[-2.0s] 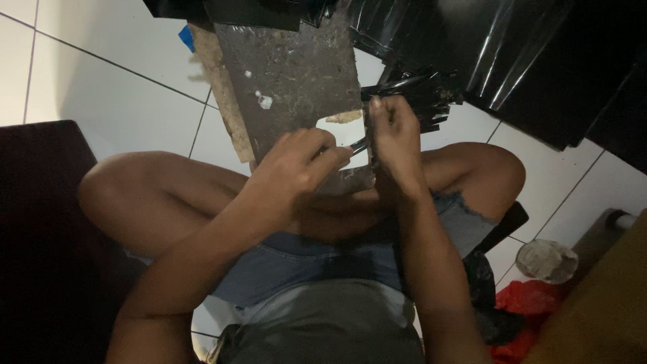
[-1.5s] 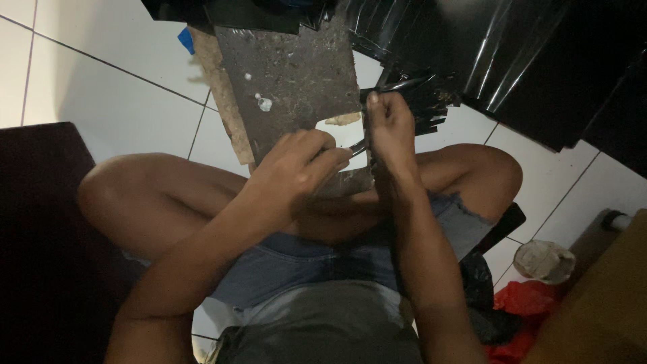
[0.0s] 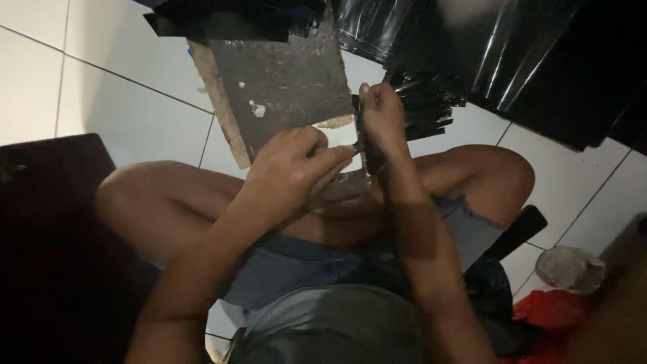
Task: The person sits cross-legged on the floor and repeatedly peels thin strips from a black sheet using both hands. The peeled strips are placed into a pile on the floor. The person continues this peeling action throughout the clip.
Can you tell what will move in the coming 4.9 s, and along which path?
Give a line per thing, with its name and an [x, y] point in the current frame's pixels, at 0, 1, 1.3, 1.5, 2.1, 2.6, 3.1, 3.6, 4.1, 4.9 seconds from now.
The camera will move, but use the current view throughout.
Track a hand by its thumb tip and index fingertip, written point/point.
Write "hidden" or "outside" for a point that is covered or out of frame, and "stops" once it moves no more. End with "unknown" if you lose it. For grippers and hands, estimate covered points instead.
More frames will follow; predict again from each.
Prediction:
thin black plastic strip: [358, 119] [433, 120] [488, 130] [485, 150] [402, 127] hidden hidden hidden hidden hidden
thin black plastic strip: hidden hidden hidden hidden hidden hidden hidden [327, 159] [306, 162] [302, 162]
left hand: [344, 164]/[350, 151] [351, 174]/[365, 150] [364, 167]/[367, 144] [358, 175]/[356, 163] [341, 160]/[341, 148] [320, 122]/[322, 100] outside [318, 158]/[324, 143] [340, 170]/[342, 151] [326, 169]/[341, 150]
right hand: [365, 84]/[368, 97] [496, 74]/[486, 84] [513, 107]/[506, 115] [512, 113]/[504, 117] [459, 126]/[456, 115] [463, 118]/[466, 107] [472, 112]/[476, 106] [479, 116]/[484, 103] [371, 156]/[362, 141] [382, 157]/[360, 144]

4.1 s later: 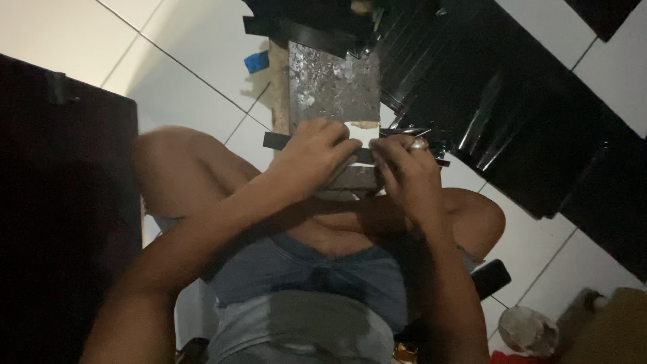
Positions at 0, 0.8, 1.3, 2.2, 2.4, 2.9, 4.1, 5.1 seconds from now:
thin black plastic strip: [326, 150] [321, 150] [326, 171] [354, 175] [356, 177] [357, 177] [366, 165] [372, 164]
left hand: [351, 162]/[356, 146] [340, 159]/[357, 145] [349, 176]/[358, 165] [353, 184]/[352, 174] [354, 187]/[352, 177] [353, 186]/[352, 176] [353, 172]/[358, 162] [359, 169]/[365, 160]
right hand: [378, 157]/[374, 142] [385, 162]/[371, 145] [381, 156]/[377, 159] [372, 157]/[368, 167] [371, 162]/[369, 171] [370, 161]/[367, 171] [383, 152]/[379, 156] [387, 146]/[383, 153]

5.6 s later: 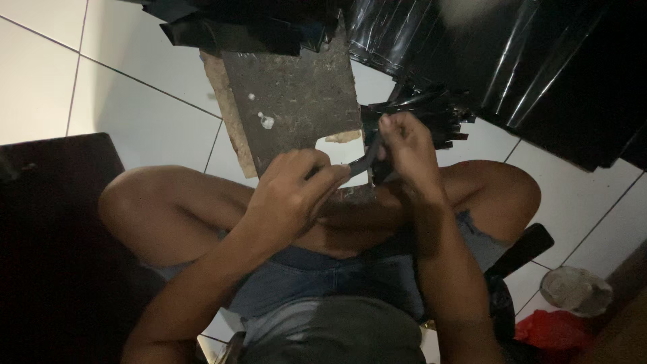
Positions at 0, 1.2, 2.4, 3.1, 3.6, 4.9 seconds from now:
thin black plastic strip: [367, 158] [376, 142] [468, 199] [285, 177] [273, 173] [322, 164]
left hand: [341, 182]/[345, 170] [337, 182]/[354, 168] [340, 201]/[347, 186] [314, 192]/[316, 162] [306, 186]/[321, 169] [307, 187]/[319, 169]
right hand: [383, 118]/[380, 130] [390, 108]/[391, 120] [478, 185]/[483, 183] [352, 182]/[349, 163] [346, 179]/[336, 164] [347, 140]/[347, 148]

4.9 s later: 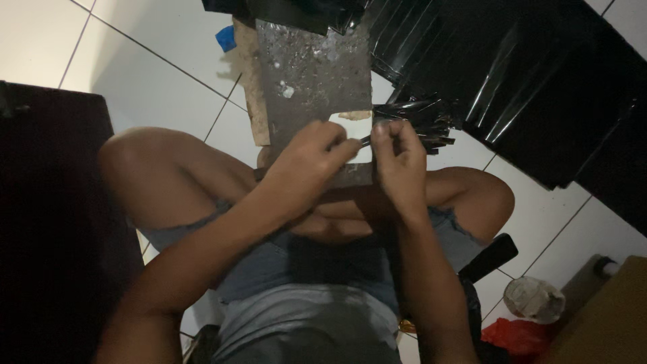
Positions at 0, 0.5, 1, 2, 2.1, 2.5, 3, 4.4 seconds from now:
thin black plastic strip: [354, 146] [362, 146] [359, 180] [362, 167] [362, 166] [373, 145] [376, 146] [382, 147]
left hand: [340, 163]/[355, 146] [334, 175]/[355, 155] [346, 197]/[353, 183] [348, 188]/[353, 178] [337, 186]/[352, 174] [345, 164]/[362, 149] [351, 165]/[369, 147] [363, 163]/[372, 150]
right hand: [378, 128]/[374, 136] [382, 139]/[378, 142] [374, 159]/[370, 157] [378, 153]/[373, 161] [380, 147]/[375, 152] [390, 131]/[385, 136] [392, 134]/[390, 143] [392, 124]/[390, 135]

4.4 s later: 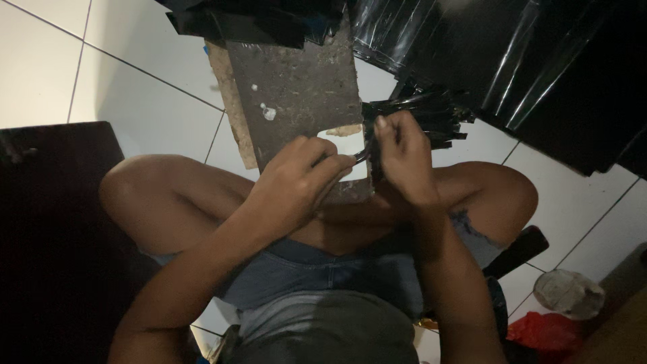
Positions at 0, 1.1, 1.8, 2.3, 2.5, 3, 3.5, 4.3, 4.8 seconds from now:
thin black plastic strip: [367, 151] [376, 142] [381, 130] [387, 124] [392, 130] [489, 117] [361, 158] hidden hidden
left hand: [342, 175]/[350, 161] [345, 178]/[353, 165] [343, 175]/[356, 161] [343, 189]/[355, 175] [347, 192]/[355, 176] [355, 166]/[351, 150] [356, 156]/[365, 119] [273, 158]/[273, 130] [262, 5]/outside
right hand: [381, 121]/[381, 132] [389, 106]/[392, 115] [392, 98]/[397, 107] [395, 103]/[399, 108] [404, 101]/[408, 108] [517, 85]/[510, 91] [391, 236]/[400, 221] [451, 113]/[474, 89] [411, 151]/[418, 133]

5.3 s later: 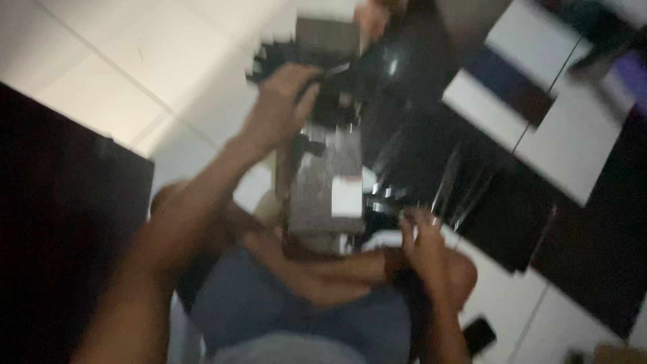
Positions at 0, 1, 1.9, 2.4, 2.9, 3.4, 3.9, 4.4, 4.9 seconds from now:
wider black plastic strip: [311, 77] [311, 191] [333, 198] [347, 200] [354, 203] [360, 202] [366, 201] stops
left hand: [315, 91]/[315, 73] [341, 205]/[346, 191] [348, 204]/[349, 196] [331, 204]/[340, 198] [333, 213]/[343, 199] [334, 207]/[345, 199] [341, 207]/[348, 201] [344, 209]/[352, 204] [339, 218]/[350, 208]
right hand: [403, 223]/[407, 215] [359, 203]/[357, 188] [373, 196]/[369, 195] [366, 190]/[364, 196] [374, 192]/[370, 199] [378, 188]/[374, 195] [380, 187]/[379, 197] [383, 187]/[383, 195] [386, 187]/[388, 192]

